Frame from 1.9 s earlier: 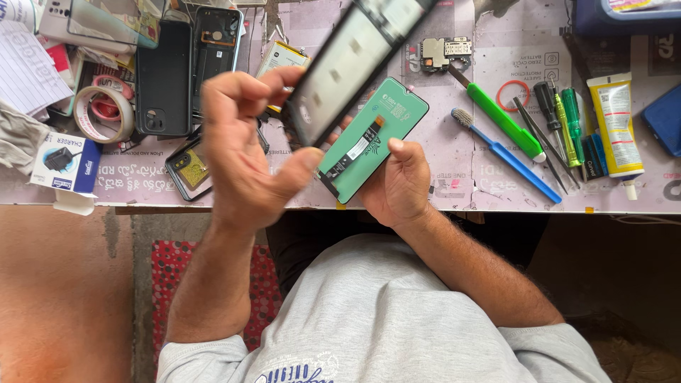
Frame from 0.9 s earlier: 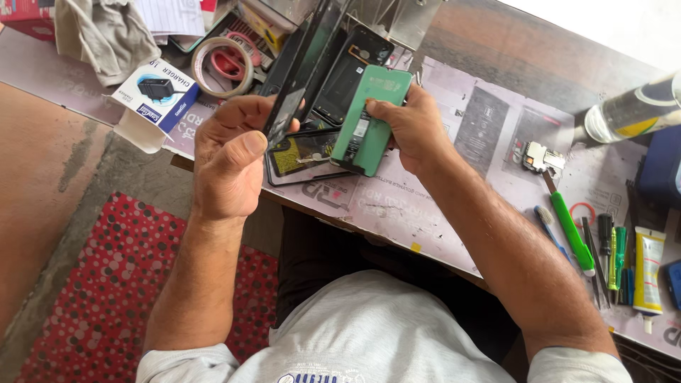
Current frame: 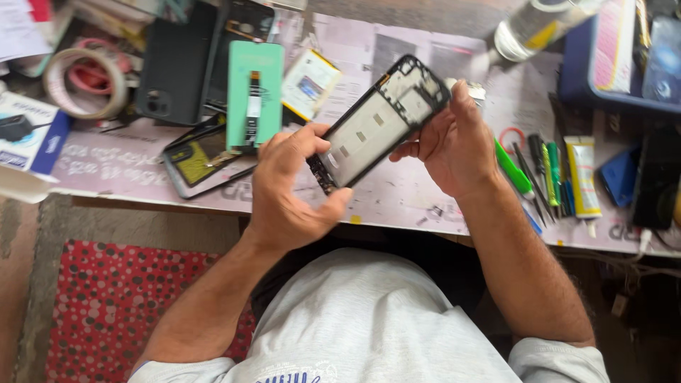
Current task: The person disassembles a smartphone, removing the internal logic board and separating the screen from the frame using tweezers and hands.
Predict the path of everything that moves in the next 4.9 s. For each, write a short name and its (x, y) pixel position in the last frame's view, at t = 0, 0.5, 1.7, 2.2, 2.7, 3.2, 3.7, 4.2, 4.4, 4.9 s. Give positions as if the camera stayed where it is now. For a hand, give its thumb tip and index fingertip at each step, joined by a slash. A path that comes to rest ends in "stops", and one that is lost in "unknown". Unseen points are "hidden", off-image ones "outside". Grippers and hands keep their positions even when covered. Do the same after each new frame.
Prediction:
black phone frame with silver interior: (375, 126) (388, 142) (382, 154) (386, 150) (384, 145) stops
left hand: (341, 192)/(323, 143) (371, 195)/(352, 139) (373, 199)/(357, 144) (382, 202)/(356, 147) (389, 207)/(354, 145) (395, 57)/(402, 38) (403, 56)/(413, 49) (403, 59)/(413, 52) (403, 60)/(416, 49) (419, 57)/(423, 71)
right hand: (465, 80)/(400, 100) (430, 131)/(428, 103) (432, 137)/(439, 114) (487, 139)/(496, 127) (488, 146)/(492, 133) (484, 99)/(488, 85) (475, 104)/(475, 71) (473, 104)/(476, 73) (478, 101)/(479, 80) (478, 92)/(475, 83)

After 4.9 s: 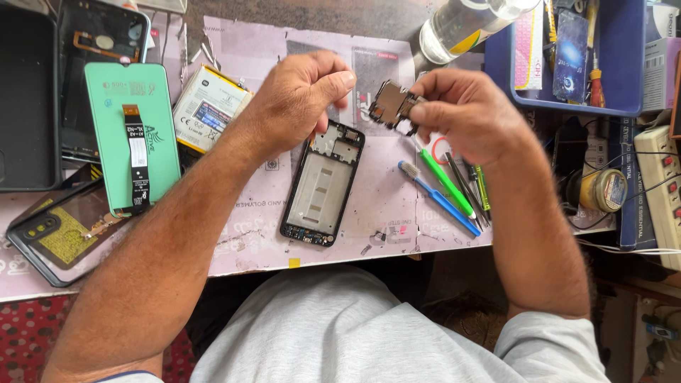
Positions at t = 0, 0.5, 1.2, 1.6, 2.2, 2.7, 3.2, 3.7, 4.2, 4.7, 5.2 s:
black phone frame with silver interior: (322, 183) (322, 183) (322, 183) (322, 183) (322, 183) (322, 183) (322, 183) (322, 183) (317, 191) (332, 188) (345, 175)
small logic board: (396, 107) (360, 137) (356, 145) (354, 150) (362, 138) (357, 147) (358, 149) (385, 172) (368, 190) (374, 204) (374, 204)
left hand: (348, 79)/(353, 91) (348, 117)/(356, 106) (338, 130)/(351, 112) (340, 133)/(352, 115) (294, 111)/(309, 96) (291, 137)/(306, 115) (291, 131)/(302, 118) (288, 137)/(293, 125) (290, 159)/(290, 135) (302, 154)/(299, 120) (320, 127)/(329, 108)
right hand: (413, 112)/(409, 101) (373, 147)/(380, 139) (366, 178)/(380, 127) (363, 175)/(374, 131) (372, 163)/(383, 131) (368, 171)/(377, 137) (368, 173)/(377, 138) (395, 192)/(404, 160) (381, 217)/(389, 185) (363, 156)/(374, 116) (365, 139)/(348, 126)

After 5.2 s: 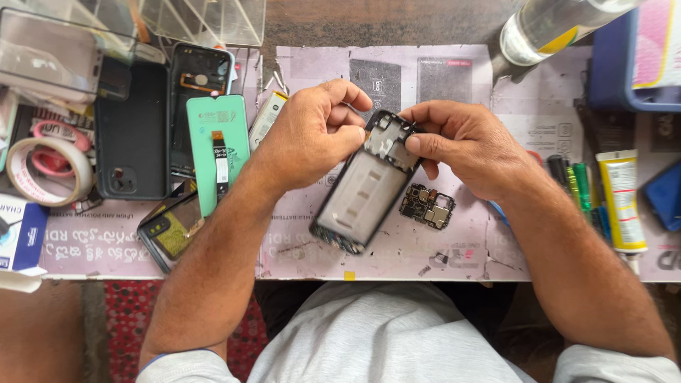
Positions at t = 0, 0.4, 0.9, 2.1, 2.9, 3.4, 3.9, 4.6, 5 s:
black phone frame with silver interior: (368, 182) (381, 185) (386, 177) (359, 163) (356, 175) (358, 189) (356, 193) (350, 194) (349, 194)
small logic board: (427, 206) (427, 206) (427, 206) (427, 206) (436, 189) (472, 163) (468, 172) (458, 165) (458, 166)
left hand: (357, 130)/(369, 110) (364, 137)/(372, 107) (371, 138)/(379, 102) (340, 150)/(353, 132) (341, 157)/(357, 140) (344, 158)/(371, 147) (342, 159)/(373, 145) (348, 156)/(374, 148) (347, 159)/(370, 151)
right hand: (406, 142)/(393, 127) (408, 144)/(392, 130) (414, 146)/(392, 125) (424, 234)/(429, 186) (450, 222)/(427, 181) (517, 170)/(452, 164) (513, 174)/(443, 168) (504, 168)/(450, 175) (503, 171)/(449, 175)

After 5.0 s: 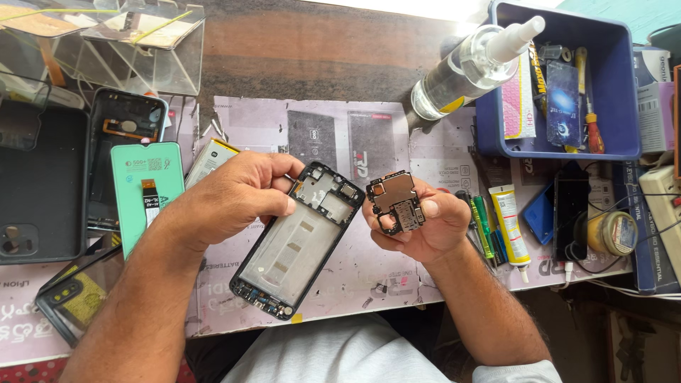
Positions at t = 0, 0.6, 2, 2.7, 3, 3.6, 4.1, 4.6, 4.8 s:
black phone frame with silver interior: (297, 240) (297, 235) (308, 226) (309, 235) (303, 241) (302, 233) (306, 233) stops
small logic board: (396, 203) (365, 263) (367, 270) stops
metal tweezers: hidden (453, 238) (472, 235) (506, 201) (398, 216) (362, 208) stops
left hand: (293, 206)/(314, 196) (286, 206)/(312, 196) (300, 197)/(309, 190) (299, 205)/(312, 184) (305, 213)/(303, 194) (301, 210)/(288, 201) (303, 212)/(293, 204) stops
right hand: (435, 207)/(390, 213) (372, 287)/(362, 251) (459, 239)/(465, 230) (492, 230)/(491, 230) (387, 227)/(387, 211) (349, 211)/(364, 200) stops

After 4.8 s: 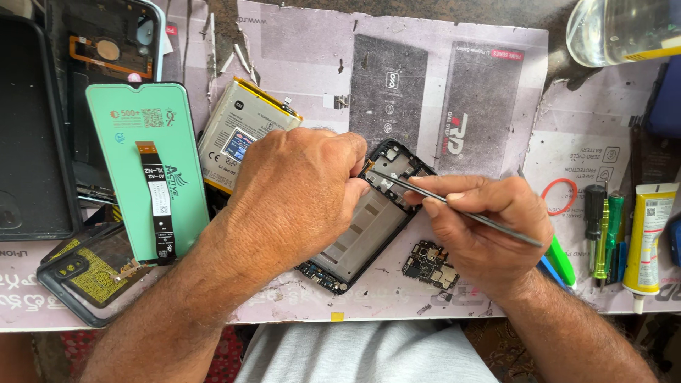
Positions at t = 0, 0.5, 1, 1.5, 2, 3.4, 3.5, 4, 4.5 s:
left hand: (365, 187)/(351, 170) (365, 189)/(350, 171) (365, 193)/(350, 173) (364, 192)/(348, 172) (359, 173)/(346, 180) (354, 171)/(351, 174) stops

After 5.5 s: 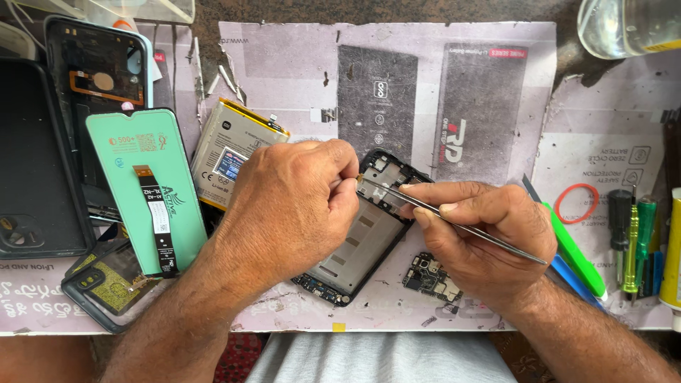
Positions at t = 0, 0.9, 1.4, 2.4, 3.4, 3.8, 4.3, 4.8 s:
right hand: (426, 211)/(458, 203) (425, 208)/(455, 205) (426, 207)/(456, 204) (428, 202)/(461, 199) (428, 204)/(460, 200) (426, 210)/(458, 206) (413, 215)/(450, 212) (410, 214)/(448, 214)

